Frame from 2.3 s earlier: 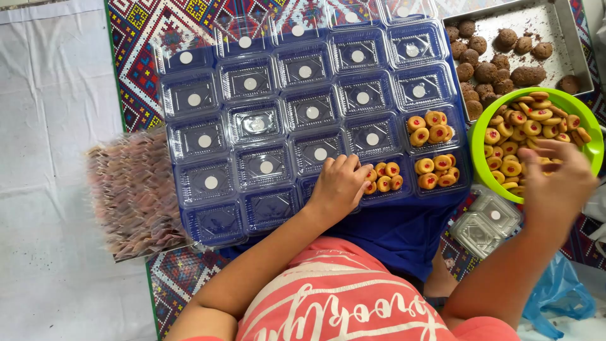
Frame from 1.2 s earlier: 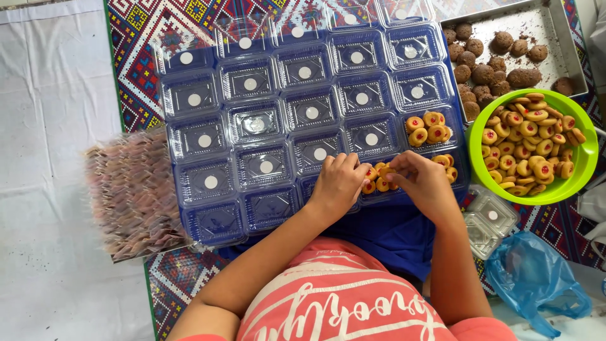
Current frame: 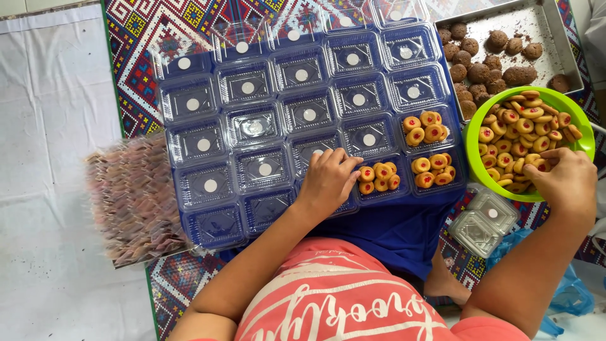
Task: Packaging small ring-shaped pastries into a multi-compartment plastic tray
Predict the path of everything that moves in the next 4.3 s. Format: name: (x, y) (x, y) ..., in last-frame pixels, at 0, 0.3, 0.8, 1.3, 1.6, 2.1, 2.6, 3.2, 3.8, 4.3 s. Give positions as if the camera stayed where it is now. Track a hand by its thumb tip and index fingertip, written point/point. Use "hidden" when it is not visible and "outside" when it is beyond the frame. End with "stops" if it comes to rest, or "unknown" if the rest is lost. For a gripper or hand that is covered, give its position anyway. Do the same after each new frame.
ring pastry with red jam: (542, 166) (500, 158) (391, 183) (389, 183) hidden hidden hidden hidden (396, 183) (396, 183)
ring pastry with red jam: hidden hidden hidden hidden hidden hidden hidden (540, 109) (503, 135) (367, 144)
left hand: (358, 174)/(360, 160) (359, 175)/(361, 162) (367, 190)/(368, 175) (368, 190)/(370, 181) (395, 179)/(387, 178) (514, 129)/(524, 117) (523, 100)/(533, 95) (537, 101)/(539, 95) (499, 142)/(486, 137) (368, 157)/(371, 134)
right hand: (526, 165)/(548, 155) (491, 166)/(505, 151) (384, 194)/(392, 172) (385, 191)/(393, 175) (549, 129)/(544, 137) (552, 127)/(566, 102) (541, 115)/(545, 102) (538, 118)/(550, 107) (537, 115)/(550, 104) (543, 120)/(557, 107)

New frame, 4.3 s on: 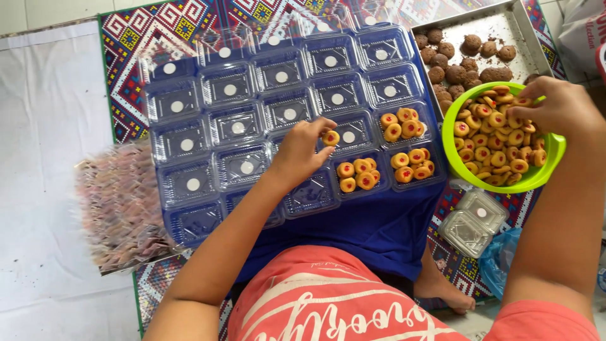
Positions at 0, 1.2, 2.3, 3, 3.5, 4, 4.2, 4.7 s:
ring pastry with red jam: (330, 138) (347, 129) hidden (334, 127) stops
pair of ring pastries with red jam: (522, 102) (354, 127) stops
pair of ring pastries with red jam: hidden hidden hidden hidden (499, 88) (510, 79) (433, 112) (345, 139)
left hand: (333, 151)/(334, 128) (331, 137)/(334, 129) (353, 138)/(350, 129) (337, 144)/(338, 131) (338, 150)/(340, 138) (349, 155)/(354, 144) (362, 149)/(372, 146) (342, 138)/(341, 127)
right hand: (507, 115)/(520, 102) (353, 141)/(350, 118) (474, 94)/(476, 76) (502, 97)/(493, 86) (499, 97)/(493, 85) (516, 83)/(521, 78) (437, 121)/(438, 109) (364, 134)/(356, 131)

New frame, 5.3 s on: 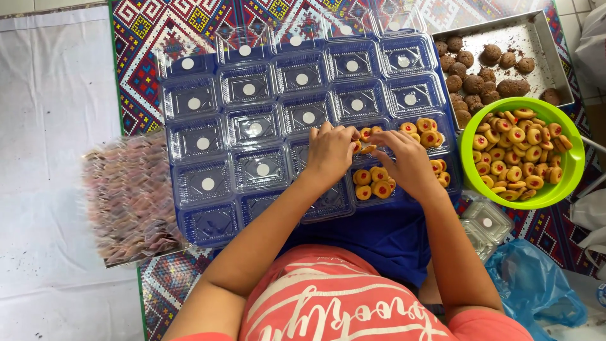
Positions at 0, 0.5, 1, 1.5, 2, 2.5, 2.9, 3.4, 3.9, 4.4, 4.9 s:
ring pastry with red jam: hidden hidden hidden hidden (517, 116) (398, 146) (378, 149) (373, 148) stops
left hand: (354, 146)/(356, 140) (355, 148)/(357, 143) (353, 146)/(357, 143) (355, 147)/(361, 138) (361, 150)/(367, 144) (386, 138)/(398, 143) (375, 149)/(377, 143) (367, 150)/(370, 146) stops
right hand: (375, 151)/(368, 138) (366, 156)/(366, 137) (380, 143)/(374, 132) (497, 114)/(495, 103) (522, 111)/(520, 111) (405, 153)/(401, 147) (381, 157)/(380, 155) (384, 150)/(395, 135) (376, 149)/(380, 145) (377, 147)/(377, 148) (372, 149)/(373, 138)

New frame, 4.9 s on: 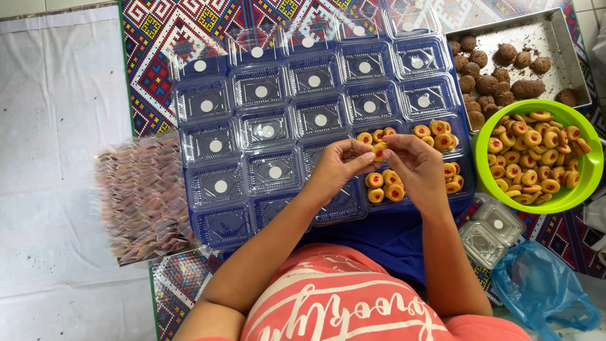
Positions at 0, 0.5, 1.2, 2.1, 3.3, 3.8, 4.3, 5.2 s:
ring pastry with red jam: (380, 152) (395, 149) stops
ring pastry with red jam: hidden hidden hidden (516, 125) (374, 138) (371, 133) stops
left hand: (375, 154)/(375, 148) (350, 157)/(356, 146) (353, 159)/(360, 149) (358, 162)/(364, 156) (344, 162)/(350, 151) (342, 162)/(349, 151) (359, 143)/(362, 133) (370, 135)/(361, 140)
right hand: (383, 152)/(384, 141) (395, 148)/(393, 144) (393, 148)/(386, 141) (511, 131)/(515, 115) (370, 147)/(374, 133) (367, 140)/(367, 126) (373, 138)/(375, 128) (382, 144)/(377, 128)

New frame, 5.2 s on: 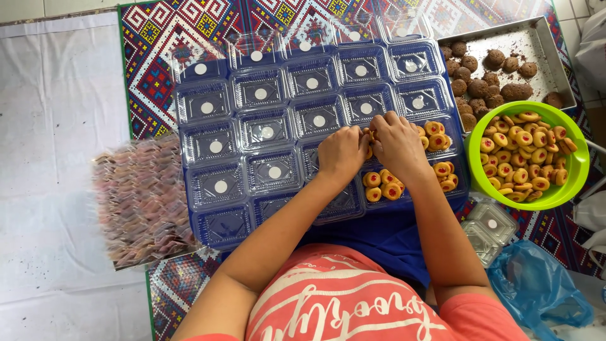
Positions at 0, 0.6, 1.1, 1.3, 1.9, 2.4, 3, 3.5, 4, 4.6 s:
pair of ring pastries with red jam: hidden hidden hidden hidden (515, 117) (535, 111) (386, 115) (377, 118) (370, 142) (362, 145)
clear plastic clamshell container: (208, 128) (208, 128) (208, 128) (208, 128) (208, 128) (261, 138) (211, 130) (211, 139) (213, 131) (213, 140)
left hand: (368, 138)/(359, 143) (359, 145)/(357, 142) (341, 148)/(340, 146) (339, 150)/(340, 148) (336, 144)/(339, 138) (315, 133)/(306, 109) (220, 125)/(194, 112) (188, 138)/(190, 135) (249, 132)/(208, 117) (247, 132)/(206, 121)
right hand: (379, 147)/(375, 132) (525, 113)/(543, 111) (521, 118)/(539, 113) (512, 125)/(520, 118) (510, 119)/(518, 116) (539, 112)/(537, 110) (393, 115)/(387, 108) (381, 119)/(376, 112) (371, 150)/(368, 145) (349, 100)/(355, 87)

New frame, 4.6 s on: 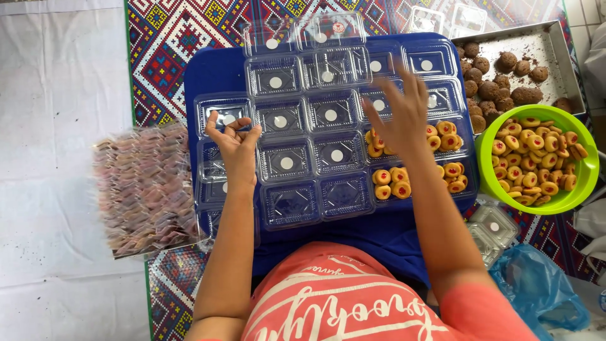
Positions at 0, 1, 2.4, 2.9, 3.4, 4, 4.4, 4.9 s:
clear plastic clamshell container: (333, 51) (329, 50) (393, 37) (378, 39) (389, 12) (371, 50) stops
left hand: (259, 126)/(217, 112) (262, 135)/(242, 108) (262, 133)/(255, 97) stops
right hand: (364, 98)/(371, 85) (325, 66)/(347, 43) (443, 25)/(393, 8) (402, 43)/(392, 26) outside (394, 68)/(407, 54) (412, 62)/(421, 48) (501, 136)/(508, 120)

